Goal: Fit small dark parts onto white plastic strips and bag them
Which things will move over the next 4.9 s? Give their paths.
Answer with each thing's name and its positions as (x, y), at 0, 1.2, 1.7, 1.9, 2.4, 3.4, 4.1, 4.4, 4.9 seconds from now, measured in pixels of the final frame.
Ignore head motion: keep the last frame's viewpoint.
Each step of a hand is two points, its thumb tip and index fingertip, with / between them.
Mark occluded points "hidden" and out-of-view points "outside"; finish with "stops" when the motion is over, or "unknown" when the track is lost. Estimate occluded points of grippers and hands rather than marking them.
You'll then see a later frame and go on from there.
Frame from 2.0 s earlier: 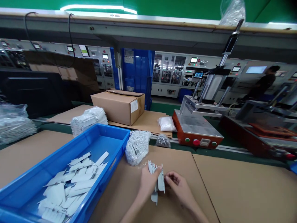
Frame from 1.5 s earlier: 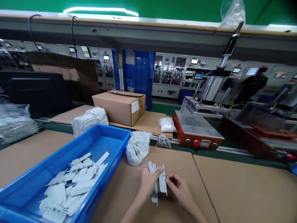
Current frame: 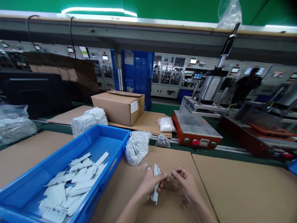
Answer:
bunch of white plastic strips: (156, 176) (157, 176) (157, 177) (158, 176) (156, 175) (157, 175) (156, 174) (155, 174) (150, 170)
left hand: (167, 173)/(162, 175) (169, 177)/(161, 174) (168, 176)/(161, 173) (168, 175)/(162, 174) (161, 167)/(157, 168) (163, 169)/(158, 170) (162, 168)/(157, 168) (161, 168)/(157, 169) (157, 166)/(154, 167)
right hand: (174, 173)/(175, 174) (170, 175)/(172, 174) (170, 174)/(170, 174) (171, 174)/(170, 175) (168, 177)/(167, 179) (167, 177)/(167, 176) (167, 176)/(168, 182) (168, 178)/(169, 184) (173, 186)/(173, 187)

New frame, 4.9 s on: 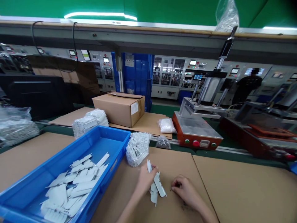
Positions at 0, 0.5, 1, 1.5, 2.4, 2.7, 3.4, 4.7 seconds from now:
bunch of white plastic strips: (151, 171) (156, 174) (157, 177) (158, 176) (158, 176) (158, 176) (157, 174) (154, 174)
left hand: (157, 168)/(155, 168) (166, 175)/(163, 173) (161, 171)/(159, 167) (164, 170)/(159, 173) (165, 171)/(161, 176) (165, 171)/(160, 176) (163, 168)/(158, 174) (161, 167)/(159, 168)
right hand: (173, 188)/(173, 188) (169, 177)/(170, 177) (170, 176)/(169, 178) (166, 179)/(165, 180) (166, 178)/(168, 178) (167, 177)/(167, 177) (167, 179)/(166, 183) (177, 180)/(178, 183)

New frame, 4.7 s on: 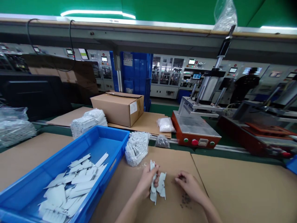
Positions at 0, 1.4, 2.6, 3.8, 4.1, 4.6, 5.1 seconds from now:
bunch of white plastic strips: (153, 173) (160, 174) (156, 173) (154, 171) (154, 170) (151, 173) (152, 174)
left hand: (160, 166)/(158, 167) (168, 175)/(166, 178) (161, 168)/(159, 171) (161, 167)/(158, 171) (160, 167)/(157, 171) (153, 164)/(152, 162) (156, 163)/(156, 166)
right hand: (176, 179)/(177, 181) (170, 175)/(170, 176) (164, 179)/(164, 181) (164, 180)/(163, 183) (165, 182)/(166, 186) (187, 202)/(183, 191) (184, 178)/(184, 180)

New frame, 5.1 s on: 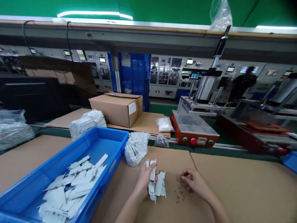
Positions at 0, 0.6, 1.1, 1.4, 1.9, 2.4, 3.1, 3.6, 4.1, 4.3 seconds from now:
bunch of white plastic strips: (152, 173) (154, 171) (159, 173) (161, 173) (161, 175) (159, 172) stops
left hand: (155, 163)/(156, 165) (161, 166)/(158, 171) (168, 174)/(166, 173) (169, 175)/(166, 179) (168, 176)/(166, 179) (161, 168)/(162, 172) stops
right hand: (184, 177)/(183, 178) (176, 179)/(172, 177) (171, 174)/(171, 177) (170, 173)/(170, 174) (170, 176)/(169, 174) (168, 173)/(168, 175) (168, 173)/(167, 176) (168, 174)/(168, 180) stops

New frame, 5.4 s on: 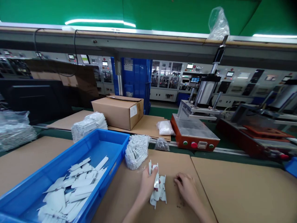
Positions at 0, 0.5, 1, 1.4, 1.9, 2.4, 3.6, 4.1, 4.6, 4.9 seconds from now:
left hand: (157, 167)/(157, 168) (157, 167)/(158, 169) (159, 169)/(160, 172) (160, 170)/(161, 173) (162, 172)/(162, 175) (161, 171)/(162, 174) (165, 176)/(166, 179) (160, 169)/(159, 170) (161, 171)/(162, 171) (159, 169)/(159, 166)
right hand: (176, 180)/(175, 182) (175, 184)/(174, 185) (167, 178)/(166, 184) (168, 178)/(167, 185) (166, 179)/(167, 184) (173, 176)/(174, 180) (169, 177)/(170, 177) (165, 181)/(164, 182) (164, 181)/(165, 181) (164, 181)/(163, 184)

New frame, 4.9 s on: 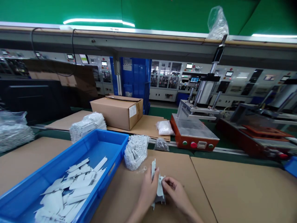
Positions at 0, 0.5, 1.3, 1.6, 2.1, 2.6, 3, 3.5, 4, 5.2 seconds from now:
bunch of white plastic strips: (154, 170) (157, 171) (154, 170) (154, 170) (157, 172) (157, 173) (159, 173) (162, 176) (164, 177) (161, 183)
small pile of fitted white strips: (159, 198) (159, 198) (159, 198) (159, 198) (159, 198) (159, 198) (159, 198) (159, 198) (159, 198) (163, 190)
left hand: (158, 170)/(159, 167) (160, 172)/(161, 169) (155, 171)/(155, 172) (156, 170)/(157, 173) (160, 173)/(161, 176) (168, 175)/(165, 178) (168, 176)/(165, 179) (162, 175)/(167, 186) (164, 176)/(168, 190) (156, 181)/(155, 177)
right hand: (164, 182)/(163, 185) (165, 186)/(165, 189) (183, 180)/(182, 180) (182, 186)/(180, 186) (181, 178)/(182, 179) (171, 183)/(173, 181) (170, 179)/(169, 180) (168, 179)/(166, 180) (170, 175)/(168, 178) (164, 187)/(164, 181)

